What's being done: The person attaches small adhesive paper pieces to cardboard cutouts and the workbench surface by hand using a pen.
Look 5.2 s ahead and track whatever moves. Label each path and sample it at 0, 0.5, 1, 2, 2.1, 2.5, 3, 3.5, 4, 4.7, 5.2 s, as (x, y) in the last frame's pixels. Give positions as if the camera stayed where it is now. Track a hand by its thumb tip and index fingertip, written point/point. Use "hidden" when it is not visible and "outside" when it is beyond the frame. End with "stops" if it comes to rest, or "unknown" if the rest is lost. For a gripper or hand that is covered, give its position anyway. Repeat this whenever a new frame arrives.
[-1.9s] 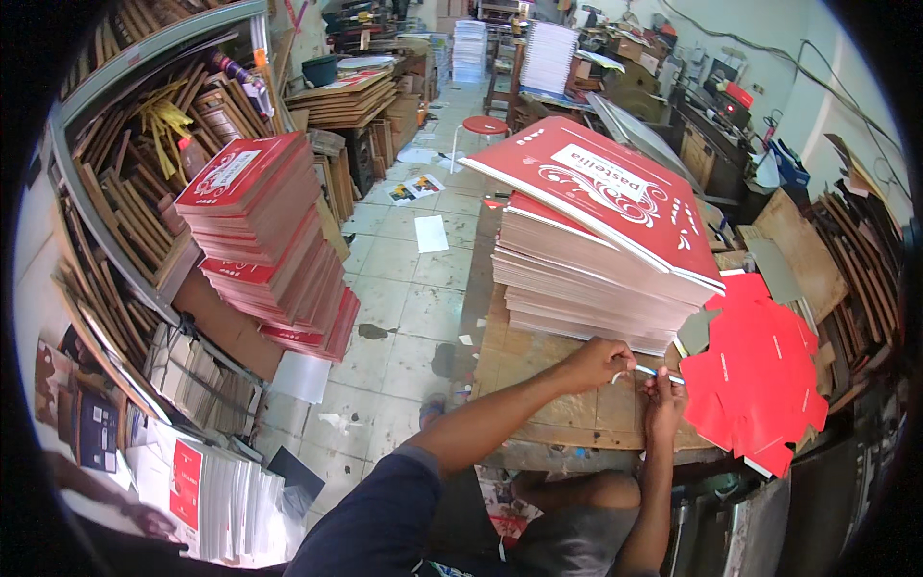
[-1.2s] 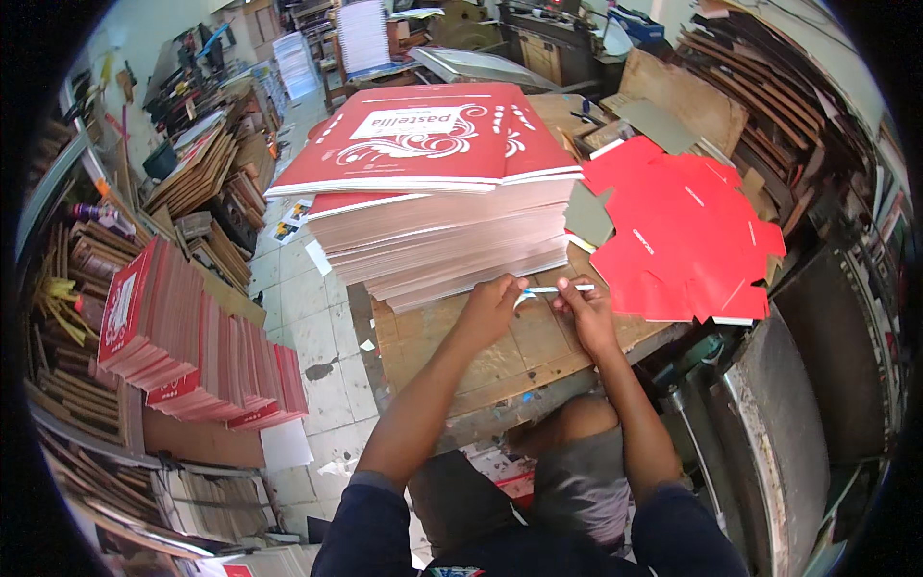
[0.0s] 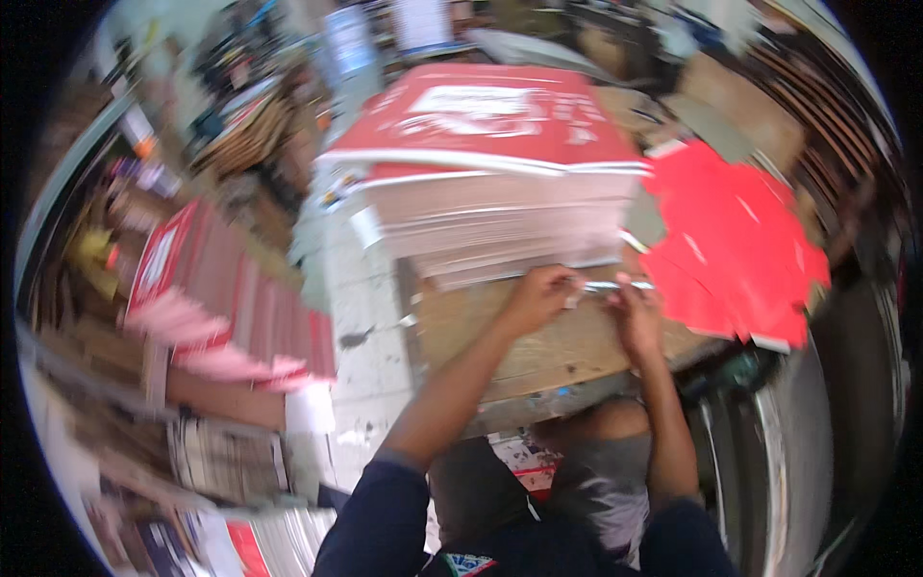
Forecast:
blue and white pen: (614, 286) (623, 277) (634, 271) (634, 276) (634, 279) (616, 283) (604, 285) (600, 276) (618, 276) stops
small white adhesive paper strip: (574, 299) (593, 290) hidden hidden hidden (577, 290) (560, 294) (559, 287) (586, 280) (582, 291) (580, 291)
left hand: (580, 285)/(582, 284) (594, 284)/(593, 286) (597, 285)/(597, 279) (593, 280)/(596, 283) (597, 277)/(599, 283) (582, 275)/(584, 289) (568, 281)/(570, 284) (568, 281)/(569, 276) (583, 276)/(579, 276) stops
right hand: (624, 274)/(621, 288) (648, 264)/(641, 282) (657, 265)/(649, 267) (646, 275)/(645, 262) (649, 271)/(645, 273) (628, 273)/(626, 282) (613, 275)/(609, 283) (612, 269)/(608, 277) (600, 282)/(596, 281) stops

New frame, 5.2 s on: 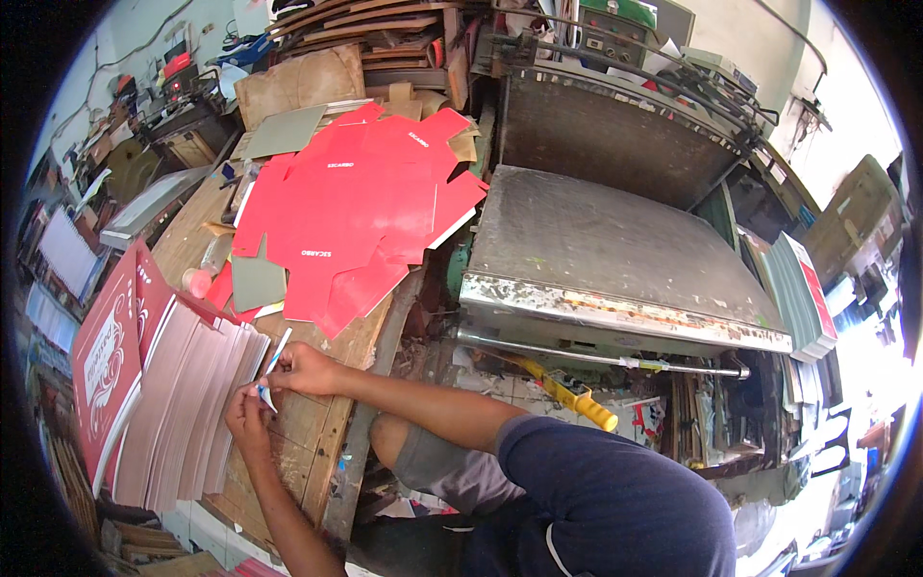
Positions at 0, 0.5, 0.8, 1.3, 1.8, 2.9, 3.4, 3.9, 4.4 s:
blue and white pen: (275, 356) (277, 355) (279, 354) (278, 354) (278, 356) (290, 347) stops
small white adhesive paper strip: (267, 397) (268, 396) (270, 394) (269, 396) (270, 396) (283, 387) (286, 381) stops
left hand: (251, 387)/(263, 386) (254, 389)/(262, 386) (255, 388)/(263, 385) (255, 388)/(263, 388) (255, 388)/(264, 388) (270, 380)/(276, 379) (270, 375)/(272, 376) (265, 374)/(270, 374) (263, 371)/(270, 381)
right hand: (268, 382)/(268, 378) (269, 381)/(267, 377) (269, 381)/(269, 377) (267, 380)/(268, 377) (266, 381)/(269, 379) (283, 368)/(287, 368) (284, 360)/(289, 356) stops

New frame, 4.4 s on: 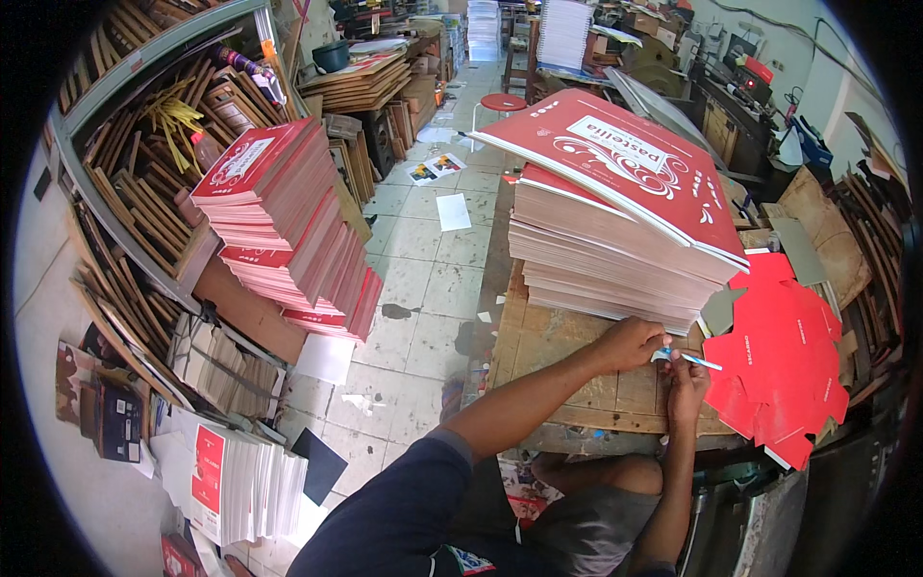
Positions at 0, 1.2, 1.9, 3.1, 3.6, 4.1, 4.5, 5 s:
left hand: (670, 341)/(655, 345) (668, 347)/(663, 346) (666, 344)/(662, 344) (666, 344)/(663, 345) (666, 353)/(663, 347) (669, 358)/(666, 348) (663, 358)/(662, 351) (652, 360)/(662, 347)

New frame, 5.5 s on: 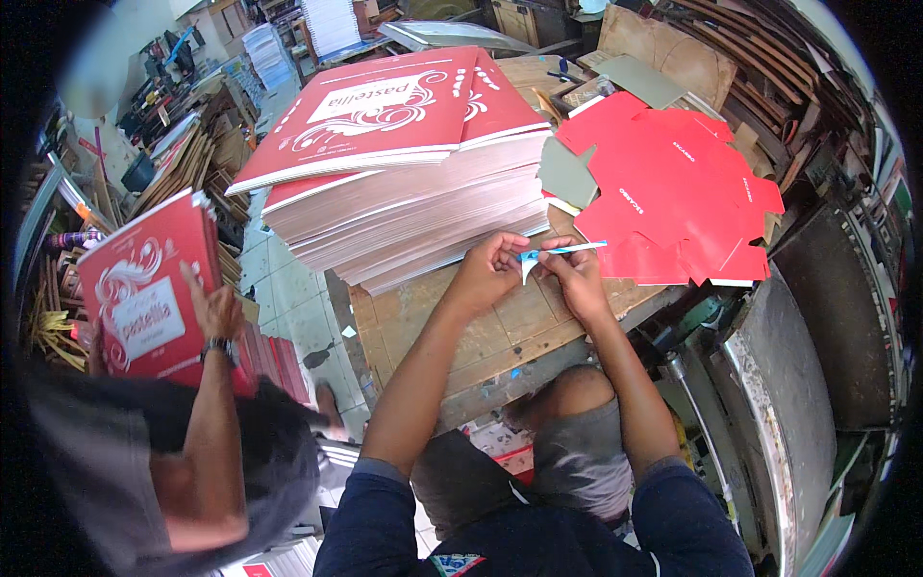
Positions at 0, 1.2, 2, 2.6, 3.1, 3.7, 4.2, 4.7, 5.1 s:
blue and white pen: (564, 250) (560, 252) (555, 250) hidden hidden (531, 255) (539, 256) (528, 271) (546, 282)
small white adhesive paper strip: (526, 268) (525, 267) hidden hidden hidden (508, 253) (520, 255) (499, 273) (517, 285)
left hand: (521, 275)/(528, 245) (526, 266)/(523, 246) (507, 271)/(519, 250) (487, 240)/(486, 234) (500, 248)/(498, 252) (492, 239)/(495, 243) (511, 234)/(519, 236) (500, 265)/(509, 250) (521, 280)/(523, 267)
right hand: (544, 256)/(547, 247) (543, 263)/(545, 247) (547, 268)/(541, 253) (552, 283)/(565, 255) (555, 277)/(573, 245) (544, 283)/(557, 259) (555, 280)/(566, 267) (550, 286)/(554, 270) (572, 292)/(572, 289)

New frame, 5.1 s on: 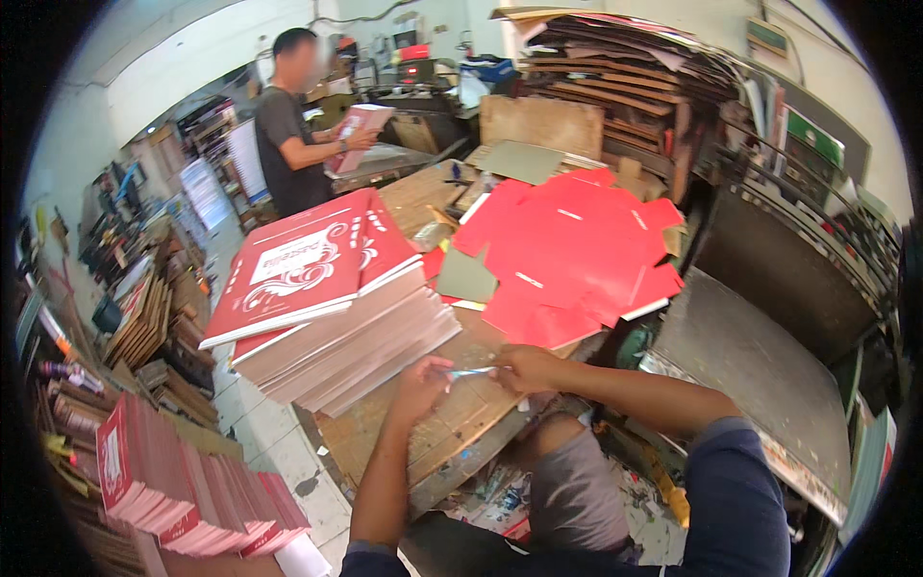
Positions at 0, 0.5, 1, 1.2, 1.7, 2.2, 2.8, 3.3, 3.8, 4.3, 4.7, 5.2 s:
blue and white pen: (472, 372) (512, 339) (525, 337) (525, 338) (525, 339) (528, 341) (529, 348) (537, 338) (536, 329) (537, 328) (536, 333) (531, 337)
small white adhesive paper strip: (448, 382) (494, 352) (508, 351) (509, 354) (509, 354) (510, 354) (517, 356) (530, 350) (532, 341) (531, 343) (523, 341) (516, 346)
left hand: (450, 377)/(449, 366) (495, 347)/(495, 336) (505, 345)/(508, 335) (509, 347)/(509, 339) (509, 346)/(509, 339) (509, 343)/(509, 338) (518, 343)/(516, 336) (528, 337)/(521, 330) (533, 335)/(521, 327) (528, 340)/(518, 330) (523, 345)/(521, 336) (513, 347)/(511, 339)
right hand: (494, 374)/(497, 371) (526, 340)/(517, 334) (536, 339)/(525, 334) (535, 343)/(525, 335) (531, 339)/(527, 333) (531, 344)/(528, 336) (536, 353)/(531, 346) (545, 341)/(535, 327) (542, 328)/(538, 329) (537, 329)/(537, 328) (537, 335)/(535, 331) (535, 343)/(530, 337)

